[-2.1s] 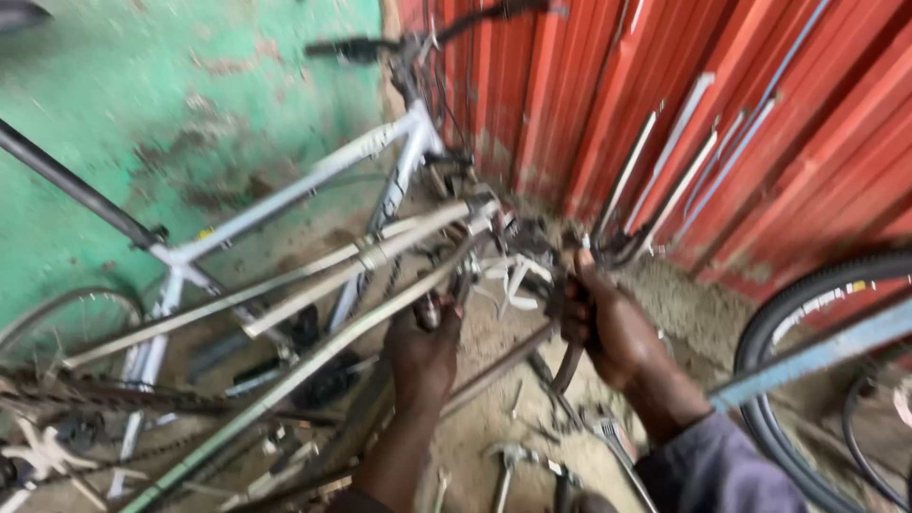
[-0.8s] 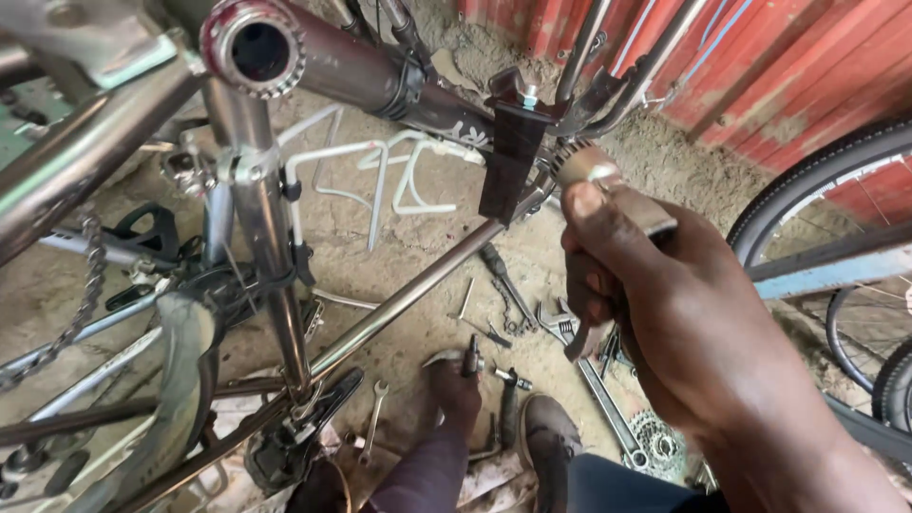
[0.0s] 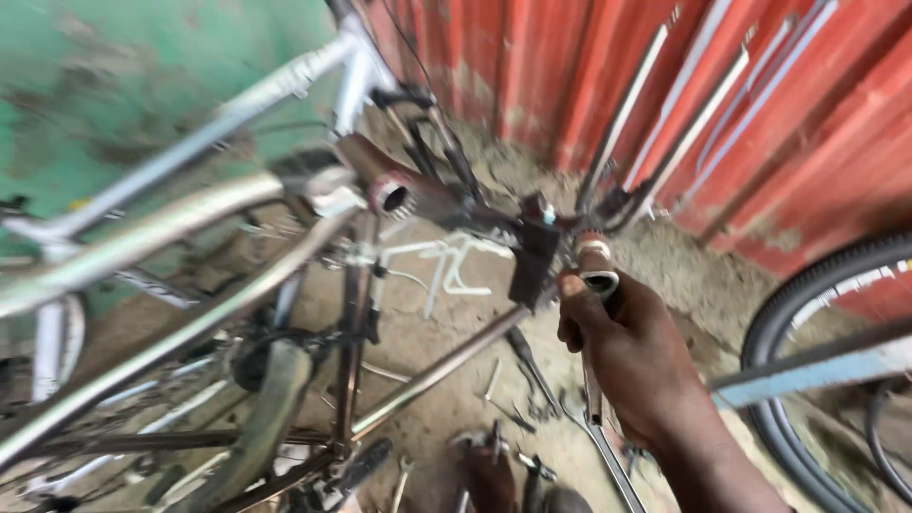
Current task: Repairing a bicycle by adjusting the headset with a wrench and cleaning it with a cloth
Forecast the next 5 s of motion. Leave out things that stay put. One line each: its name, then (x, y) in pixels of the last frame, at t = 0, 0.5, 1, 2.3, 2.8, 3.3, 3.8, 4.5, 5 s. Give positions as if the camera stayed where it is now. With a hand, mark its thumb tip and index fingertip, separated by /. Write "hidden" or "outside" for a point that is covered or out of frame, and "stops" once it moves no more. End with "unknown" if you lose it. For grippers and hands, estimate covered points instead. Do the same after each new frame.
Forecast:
metal wrench with splined socket head: (596, 292) (522, 312) (534, 244) (499, 196) (499, 211) (500, 259) (452, 262) (534, 292) (528, 242)
left hand: (524, 486)/(516, 477) (452, 301)/(360, 263) (482, 318)/(317, 240) (476, 273)/(348, 256) (476, 271)/(303, 218) (484, 270)/(338, 230) (485, 286)/(349, 246) (502, 312)/(345, 234) (494, 292)/(340, 226)
right hand: (567, 278)/(570, 321) (521, 336)/(516, 284) (496, 318)/(511, 284) (513, 205)/(574, 93) (503, 237)/(551, 134) (466, 264)/(500, 286) (448, 285)/(390, 362) (521, 333)/(572, 286) (548, 262)/(603, 187)

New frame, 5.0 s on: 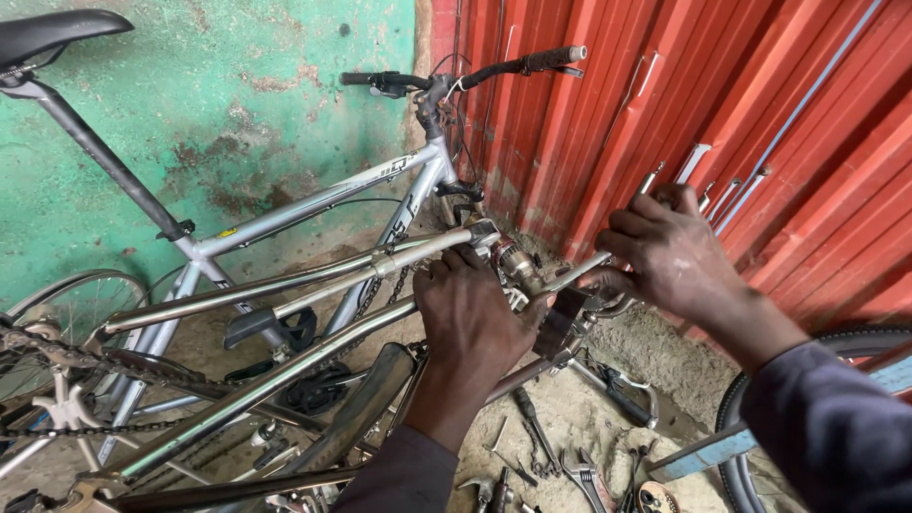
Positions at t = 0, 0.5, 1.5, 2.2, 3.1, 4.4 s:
metal wrench with splined socket head: (570, 276) (562, 275) (559, 262) (557, 253) (539, 301) (554, 264)
left hand: (554, 297)/(467, 257) (553, 299)/(467, 275) (553, 299)/(465, 276) (557, 292)/(468, 289) (556, 305)/(476, 317) (546, 304)/(468, 291)
right hand: (581, 286)/(611, 252) (571, 288)/(603, 243) (571, 267)/(594, 220) (569, 277)/(601, 223) (531, 341)/(512, 343) (562, 277)/(591, 228)

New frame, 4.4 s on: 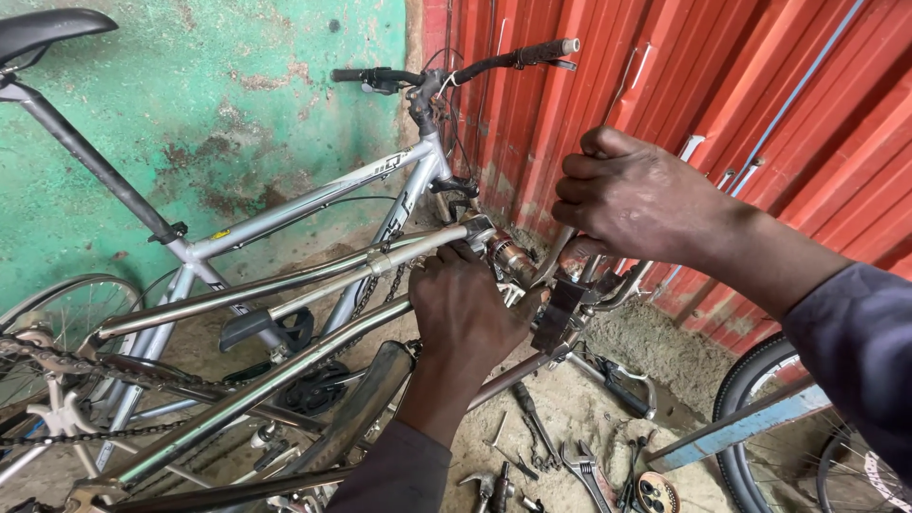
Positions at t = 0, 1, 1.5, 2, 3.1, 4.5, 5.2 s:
metal wrench with splined socket head: (553, 255) (533, 281) (536, 288) (558, 279) (561, 251) (566, 298) (580, 297)
left hand: (546, 295)/(467, 284) (557, 279)/(479, 301) (552, 288)/(480, 310) (534, 296)/(483, 305) (552, 283)/(469, 282) (550, 307)/(455, 249) (560, 302)/(461, 253)
right hand: (562, 268)/(589, 218) (526, 298)/(507, 327) (536, 315)/(516, 331) (564, 294)/(601, 263) (561, 269)/(598, 225) (566, 312)/(587, 298) (575, 314)/(603, 297)

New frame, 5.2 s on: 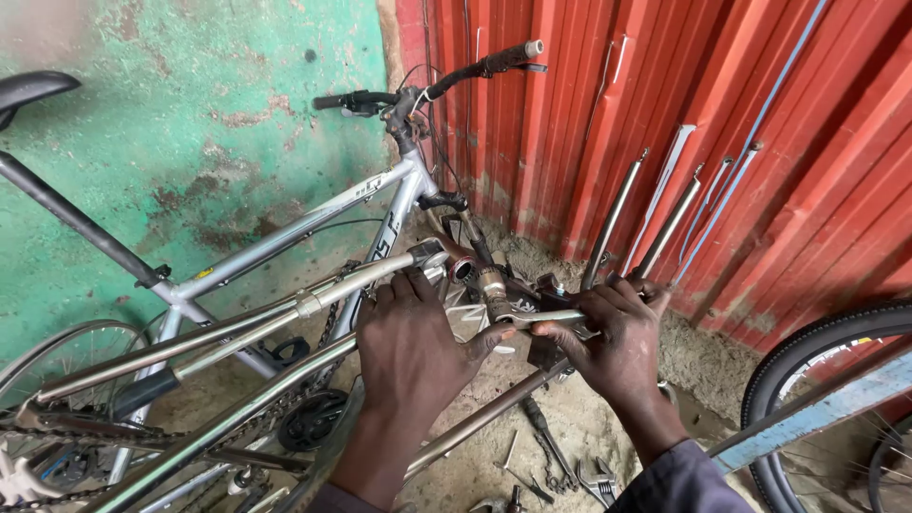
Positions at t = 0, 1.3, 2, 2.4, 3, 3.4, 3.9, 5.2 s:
metal wrench with splined socket head: (543, 316) (500, 280) (510, 266) (491, 300) (525, 305) (529, 290) (520, 306) (518, 299)
left hand: (515, 326)/(406, 280) (502, 311)/(405, 287) (506, 305)/(415, 293) (510, 303)/(423, 332) (509, 312)/(405, 284) (510, 299)/(396, 265) (506, 297)/(405, 278) (506, 324)/(395, 274)
right hand: (535, 337)/(570, 314) (506, 296)/(550, 249) (516, 287)/(548, 236) (484, 331)/(441, 356) (528, 326)/(514, 343) (532, 303)/(519, 317) (524, 315)/(543, 319) (516, 322)/(550, 287)

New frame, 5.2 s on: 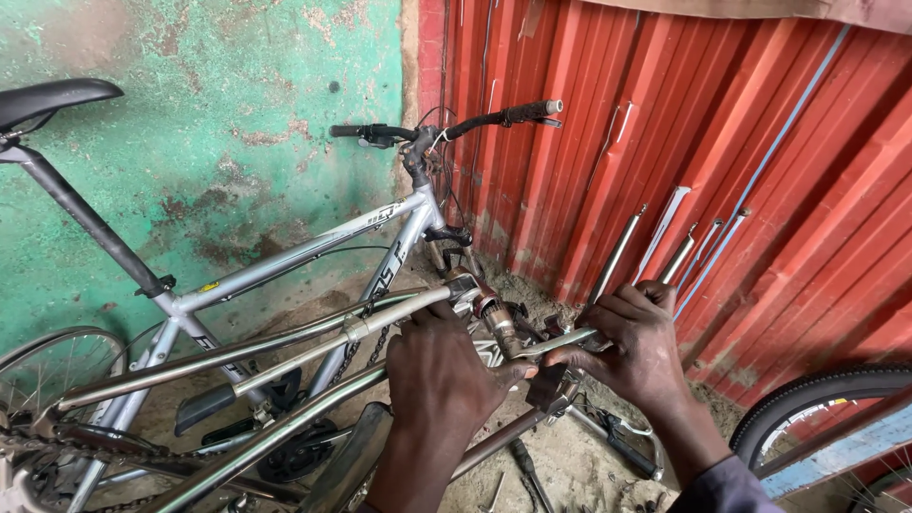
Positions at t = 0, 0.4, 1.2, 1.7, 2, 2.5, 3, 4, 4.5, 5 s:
metal wrench with splined socket head: (549, 343) (555, 319) (538, 319) (538, 320) (543, 313) (549, 321) (525, 335) (550, 349) (551, 332) (543, 316)
left hand: (536, 367)/(430, 310) (535, 356)/(440, 302) (539, 352)/(464, 360) (538, 343)/(460, 356) (535, 335)/(460, 337) (545, 344)/(444, 329) (544, 344)/(448, 345) (545, 353)/(455, 346) (531, 353)/(451, 326) (534, 340)/(442, 314)
right hand: (548, 365)/(579, 333) (561, 338)/(587, 304) (542, 334)/(569, 277) (537, 339)/(569, 283) (537, 336)/(572, 281) (547, 339)/(573, 317) (527, 367)/(494, 370) (546, 374)/(575, 344) (546, 349)/(587, 316) (537, 340)/(572, 289)

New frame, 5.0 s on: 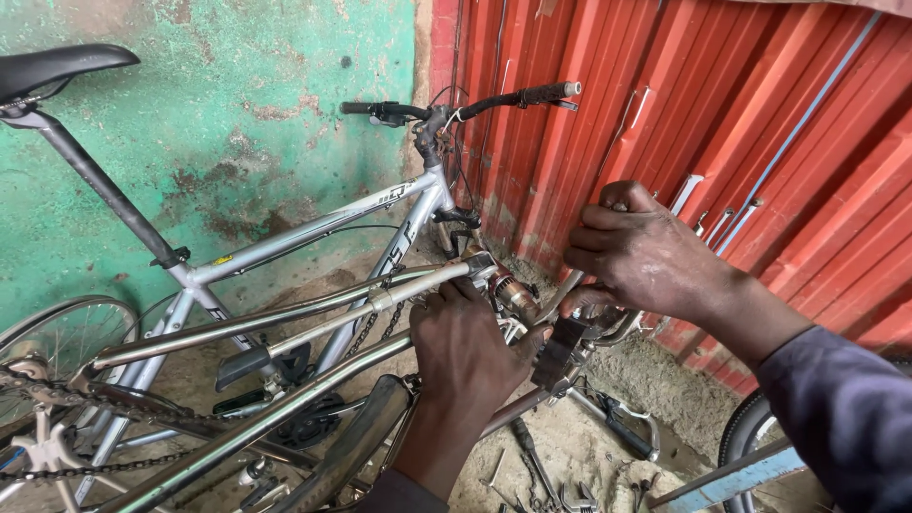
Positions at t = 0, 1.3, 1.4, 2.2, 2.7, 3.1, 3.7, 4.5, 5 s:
metal wrench with splined socket head: (560, 295) (544, 313) (528, 312) (549, 340) (562, 331) (561, 316) (558, 295) (527, 318) (542, 328)
left hand: (549, 318)/(458, 291) (548, 319)/(459, 302) (559, 318)/(455, 292) (549, 342)/(454, 285) (546, 339)/(462, 292) (541, 341)/(461, 287) (547, 329)/(458, 296) (540, 336)/(452, 302) (555, 332)/(453, 299)
right hand: (554, 317)/(589, 270) (548, 320)/(551, 349) (508, 345)/(507, 374) (550, 354)/(554, 354) (554, 349)/(594, 331) (558, 332)/(600, 299) (561, 315)/(585, 267) (484, 348)/(488, 345) (536, 361)/(507, 350)

